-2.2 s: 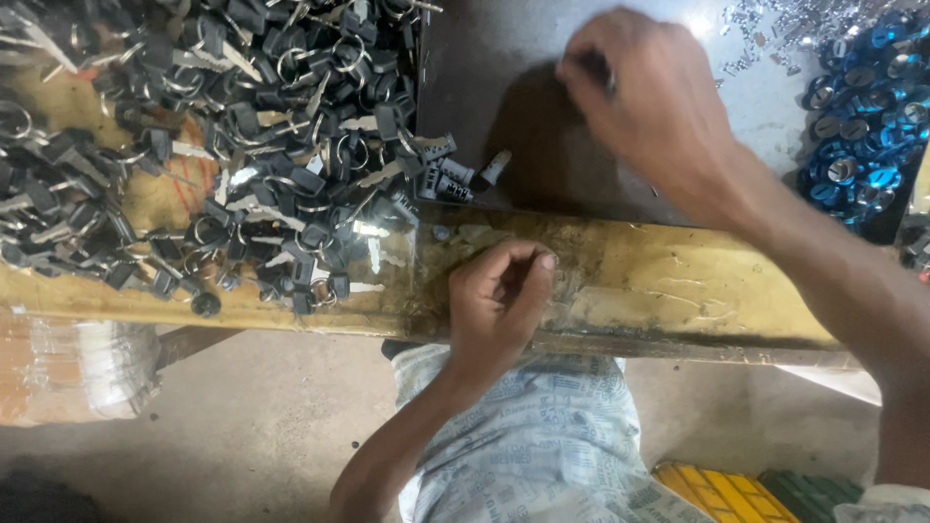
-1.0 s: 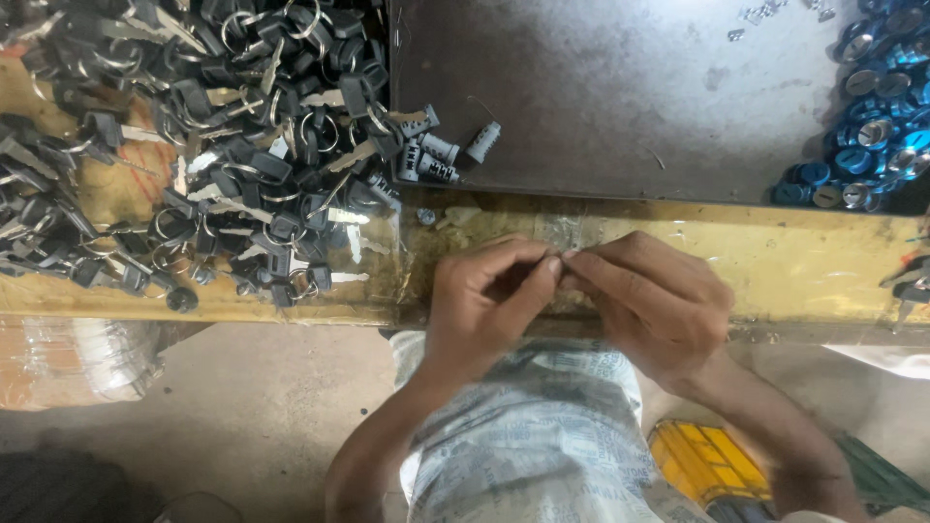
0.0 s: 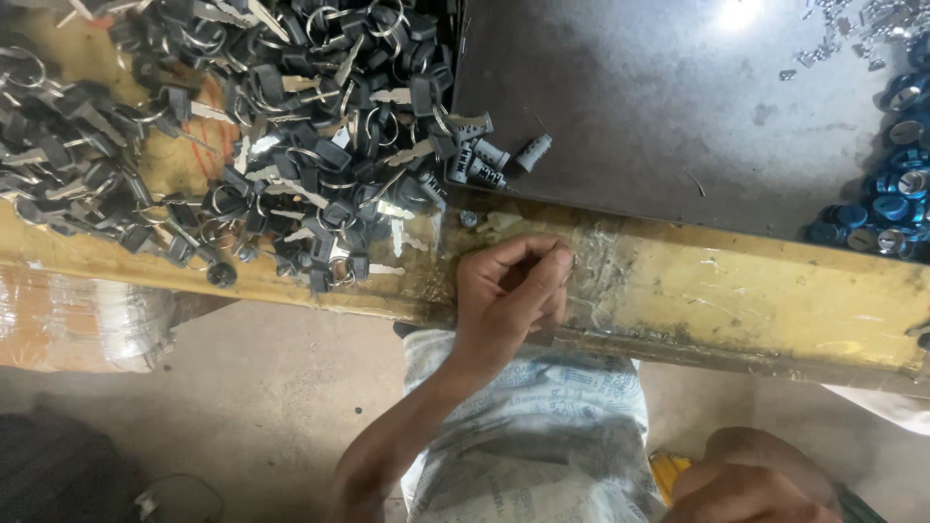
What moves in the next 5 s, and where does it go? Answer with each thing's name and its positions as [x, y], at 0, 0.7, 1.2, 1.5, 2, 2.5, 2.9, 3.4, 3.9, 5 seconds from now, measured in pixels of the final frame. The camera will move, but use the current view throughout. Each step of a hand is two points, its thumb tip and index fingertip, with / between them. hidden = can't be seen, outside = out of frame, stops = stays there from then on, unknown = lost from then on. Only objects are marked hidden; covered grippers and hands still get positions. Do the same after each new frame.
grey lock cylinder: [533, 151] [533, 151] [533, 151] [533, 151] [553, 152] [632, 296] [637, 306] [614, 291] stops
left hand: [557, 259]/[574, 268] [559, 258]/[572, 270] [562, 258]/[576, 268] [562, 257]/[575, 267] [560, 262]/[572, 273] [592, 295]/[605, 307] [599, 299]/[603, 312] [592, 285]/[592, 300] [591, 298]/[584, 307] [617, 298]/[616, 287]
right hand: outside outside/[664, 508] [660, 500]/[641, 482] [743, 267]/[739, 245] [569, 167]/[563, 141] [624, 292]/[645, 264] [621, 322]/[644, 288] [611, 287]/[643, 292] [613, 289]/[639, 296] [605, 337]/[640, 311]

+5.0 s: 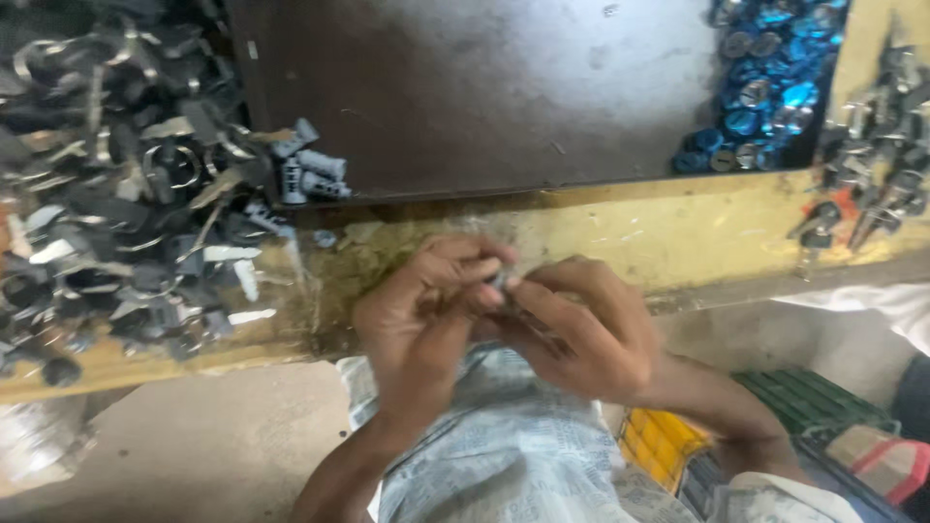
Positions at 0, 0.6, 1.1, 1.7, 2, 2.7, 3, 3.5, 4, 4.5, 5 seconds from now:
grey lock cylinder: [497, 280] [463, 255] [471, 254] [468, 257] [466, 255] [522, 325] [542, 355] [530, 287] [527, 280] [523, 272] [534, 266]
blue metal lock cap: hidden hidden hidden [603, 92] [608, 101] [529, 324] [543, 357] [535, 284] [486, 253] [532, 270] [540, 263]
black-headed keys on a ring: hidden hidden hidden hidden hidden hidden hidden hidden [886, 158] [619, 244] [551, 249]
left hand: [494, 285]/[492, 273] [462, 254]/[462, 243] [468, 254]/[468, 244] [464, 256]/[465, 246] [465, 258]/[464, 248] [525, 320]/[518, 304] [528, 346]/[529, 316] [537, 282]/[543, 274] [496, 257]/[501, 242] [534, 279]/[540, 261] [533, 273]/[545, 254]
right hand: [505, 322]/[527, 290] [715, 133]/[721, 118] [730, 117]/[725, 102] [655, 95]/[629, 86] [628, 115]/[620, 94] [535, 321]/[540, 301] [527, 369]/[549, 322] [708, 240]/[732, 213] [910, 153]/[907, 133] [641, 247]/[637, 248] [562, 261]/[572, 261]

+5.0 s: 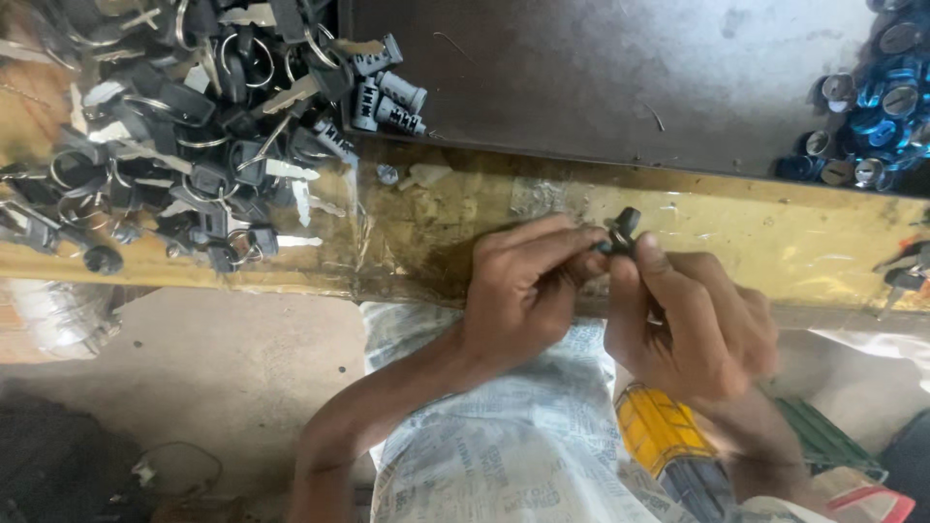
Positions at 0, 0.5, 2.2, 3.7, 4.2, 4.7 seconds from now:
grey lock cylinder: [597, 247] [574, 236] [554, 245] [540, 248] stops
blue metal lock cap: [603, 245] hidden [564, 247] stops
black-headed keys on a ring: [622, 232] [630, 230] [595, 231] stops
left hand: [595, 255]/[613, 237] [591, 271]/[625, 241] [553, 236]/[561, 227] [536, 224]/[550, 218] [535, 221]/[547, 211] [524, 215]/[538, 216]
right hand: [632, 248]/[645, 250] [857, 82]/[833, 87] unknown

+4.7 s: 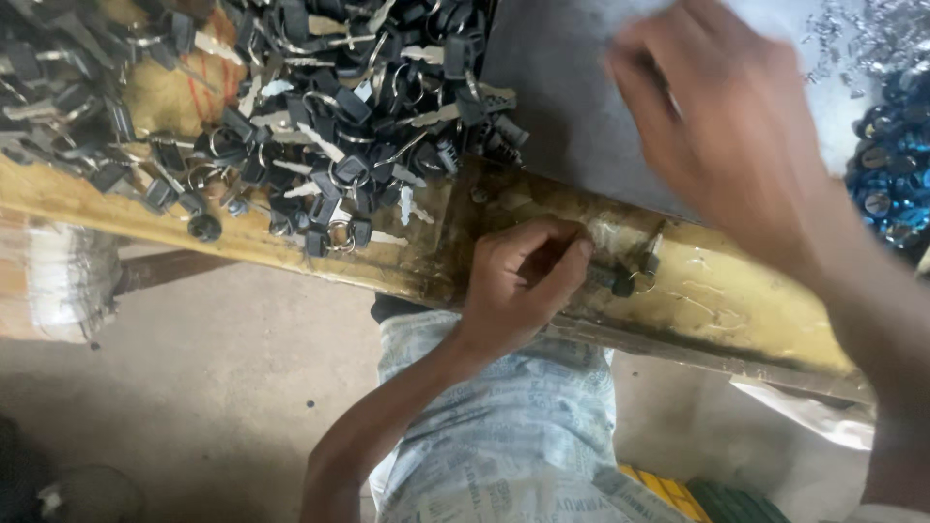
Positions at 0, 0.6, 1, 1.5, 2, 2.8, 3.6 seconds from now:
black-headed keys on a ring: [636, 272] [659, 260] [659, 262] [643, 260] stops
grey lock cylinder: [509, 131] [509, 131] [509, 131] [509, 131] [509, 131] hidden [614, 284]
left hand: [583, 248]/[590, 252] [642, 268]/[662, 273] [641, 278]/[660, 269] [613, 279]/[626, 277] [557, 245]/[572, 255] [566, 248]/[576, 268] [594, 280]/[589, 292]
right hand: [619, 102]/[629, 92] [669, 275]/[692, 279] [668, 286]/[690, 285] [630, 276]/[646, 261] [564, 102]/[560, 89] [646, 207]/[644, 183] [620, 294]/[629, 273]

